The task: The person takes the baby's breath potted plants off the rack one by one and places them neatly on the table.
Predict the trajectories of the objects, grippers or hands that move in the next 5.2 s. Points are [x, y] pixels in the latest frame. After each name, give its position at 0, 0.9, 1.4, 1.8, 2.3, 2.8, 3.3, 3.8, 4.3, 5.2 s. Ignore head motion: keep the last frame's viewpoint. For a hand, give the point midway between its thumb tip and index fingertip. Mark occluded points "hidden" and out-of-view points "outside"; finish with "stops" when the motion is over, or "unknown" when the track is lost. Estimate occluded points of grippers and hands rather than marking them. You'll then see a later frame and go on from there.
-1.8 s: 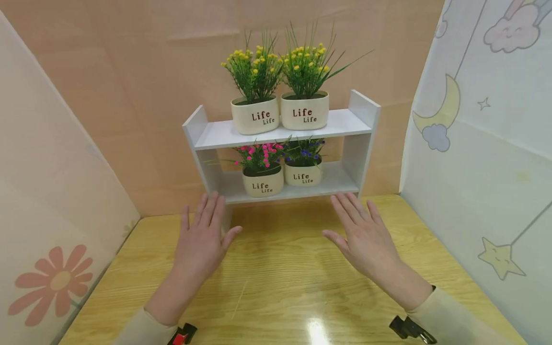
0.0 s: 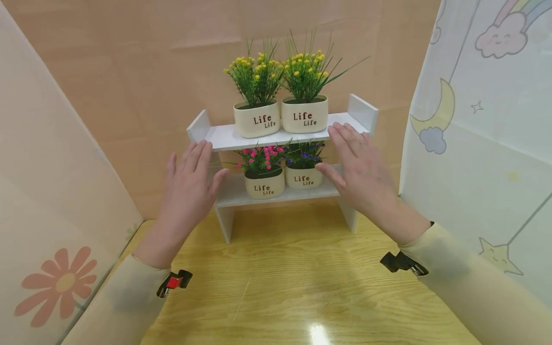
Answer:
left hand: [220, 157] [220, 138] [224, 136] [227, 141] stops
right hand: [329, 147] [330, 110] [336, 98] [336, 94] [330, 94] [316, 94] [314, 95] [314, 96] [311, 100] [317, 102]

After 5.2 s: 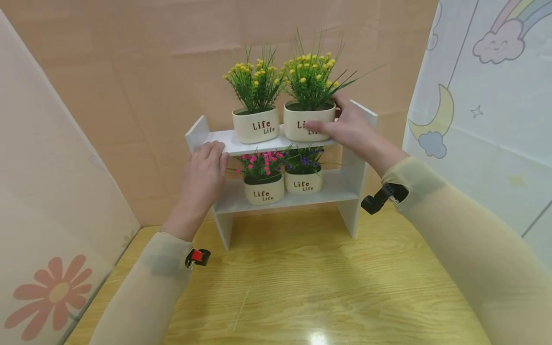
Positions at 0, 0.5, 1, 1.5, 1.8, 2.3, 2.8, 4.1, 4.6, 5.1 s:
yellow baby's breath with long leaves in cream pot: [310, 103] [319, 118] [331, 135] [341, 158] [348, 171] [363, 191] [377, 208] [385, 237] [384, 241] [385, 244]
right hand: [317, 108] [325, 122] [337, 144] [349, 172] [357, 183] [374, 198] [386, 213] [400, 246] [402, 249] [403, 251]

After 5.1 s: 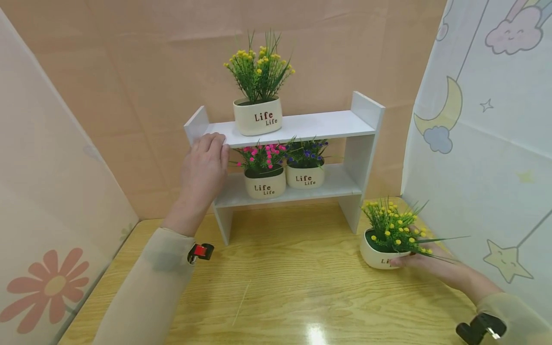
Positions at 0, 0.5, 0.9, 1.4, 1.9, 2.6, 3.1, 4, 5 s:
right hand: [405, 246] [407, 249] [403, 251] [402, 251] [420, 236] [420, 203] [388, 163] [321, 107] [288, 97]

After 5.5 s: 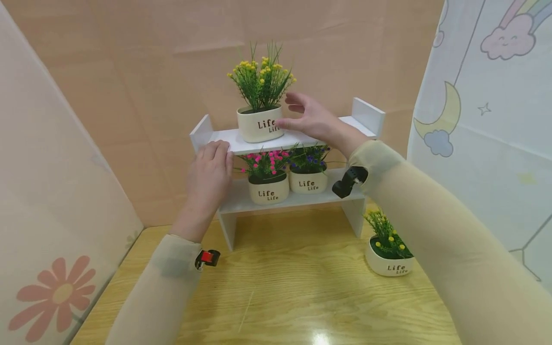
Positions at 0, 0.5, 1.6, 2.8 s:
right hand: [285, 104] [277, 105] [269, 108] unknown

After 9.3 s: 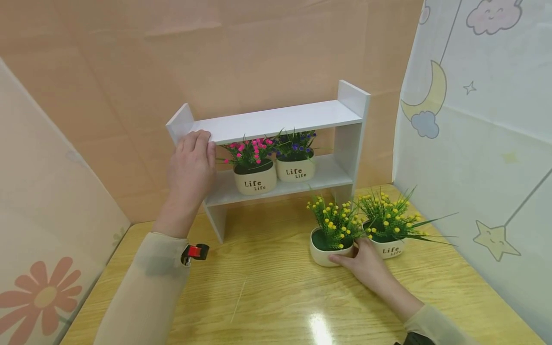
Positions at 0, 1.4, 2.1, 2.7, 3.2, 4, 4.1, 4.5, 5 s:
right hand: [345, 250] [354, 248] [364, 233] [361, 217] [359, 194] [365, 144] [364, 140] [359, 126] [349, 120]

